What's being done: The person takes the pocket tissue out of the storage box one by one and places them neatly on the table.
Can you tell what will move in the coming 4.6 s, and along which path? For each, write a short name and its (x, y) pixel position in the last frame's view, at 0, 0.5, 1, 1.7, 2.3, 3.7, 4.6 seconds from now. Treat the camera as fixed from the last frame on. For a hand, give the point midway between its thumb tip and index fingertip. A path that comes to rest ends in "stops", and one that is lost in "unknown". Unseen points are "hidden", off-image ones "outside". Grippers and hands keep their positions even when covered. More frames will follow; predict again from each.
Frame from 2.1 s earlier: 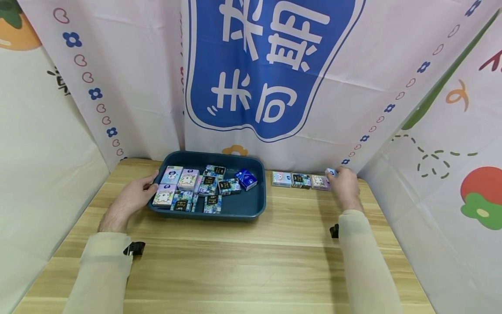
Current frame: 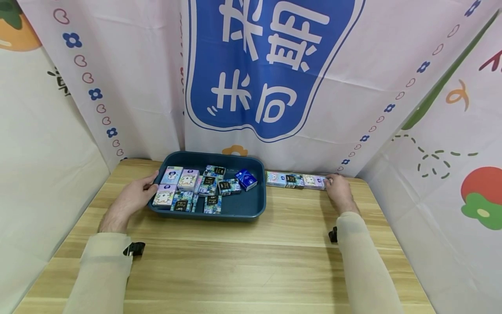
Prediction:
right hand: (319, 179) (311, 169) (287, 164) (254, 168) (231, 179) (215, 187) (216, 188)

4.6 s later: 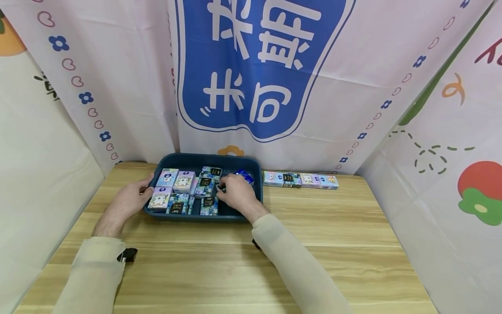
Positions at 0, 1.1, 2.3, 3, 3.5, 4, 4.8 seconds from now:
dark floral tissue pack: (221, 186) (251, 172) (307, 168) (327, 169) (337, 171) (347, 175) (345, 180)
right hand: (212, 189) (242, 173) (295, 167) (315, 167) (325, 169) (334, 174) (335, 180)

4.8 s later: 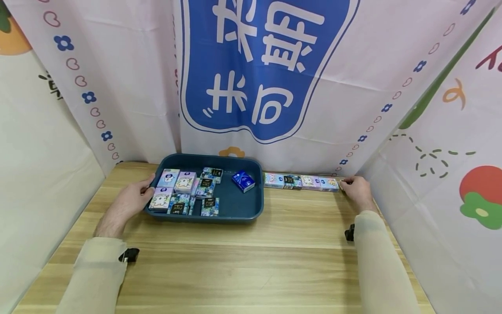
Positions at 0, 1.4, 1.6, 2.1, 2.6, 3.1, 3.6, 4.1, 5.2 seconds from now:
royal blue tissue pack: (243, 181) (243, 181) (243, 181) (243, 181) (243, 181) (243, 181) (243, 181) (235, 180) (231, 187)
right hand: (335, 182) (327, 175) (321, 173) (302, 169) (282, 168) (255, 173) (236, 176) (227, 180) (224, 188)

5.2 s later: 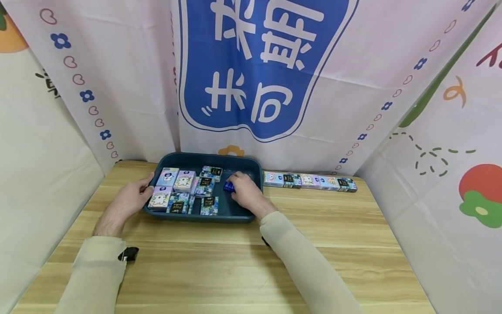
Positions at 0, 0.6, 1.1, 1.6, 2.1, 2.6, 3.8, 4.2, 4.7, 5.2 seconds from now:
royal blue tissue pack: (230, 186) (229, 189) (229, 191) (236, 186) (255, 182) (273, 181) (271, 192) stops
right hand: (223, 186) (222, 191) (221, 192) (227, 186) (246, 183) (264, 181) (264, 194) (264, 192) (259, 185) (239, 185)

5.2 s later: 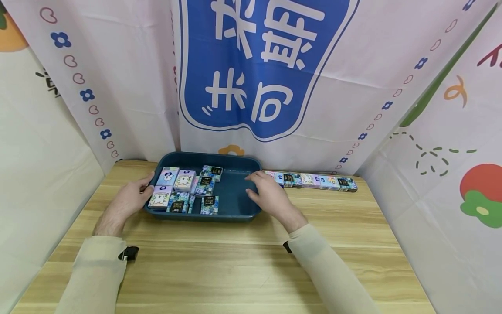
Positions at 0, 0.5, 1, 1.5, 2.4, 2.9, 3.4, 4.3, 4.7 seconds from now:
dark floral tissue pack: (209, 204) (209, 204) (208, 204) (210, 204) (218, 207) (225, 203) (231, 199) (244, 186) (254, 182)
right hand: (239, 185) (217, 193) (205, 198) (208, 200) (207, 210) (217, 206) (222, 199) (235, 186) (245, 181)

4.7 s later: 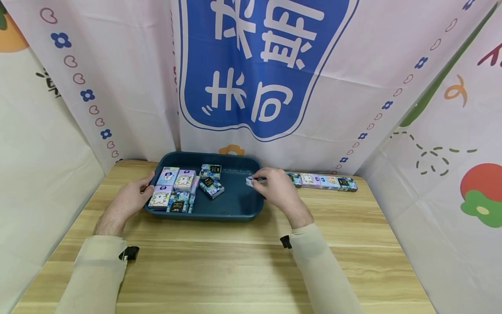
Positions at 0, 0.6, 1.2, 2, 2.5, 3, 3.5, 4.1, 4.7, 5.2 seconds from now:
dark floral tissue pack: (254, 181) (276, 178) (291, 181) (291, 191) (290, 192) (289, 193) (291, 192) stops
right hand: (245, 181) (264, 176) (279, 180) (283, 191) (281, 192) (281, 192) (266, 180) (238, 180) (217, 186) (205, 188)

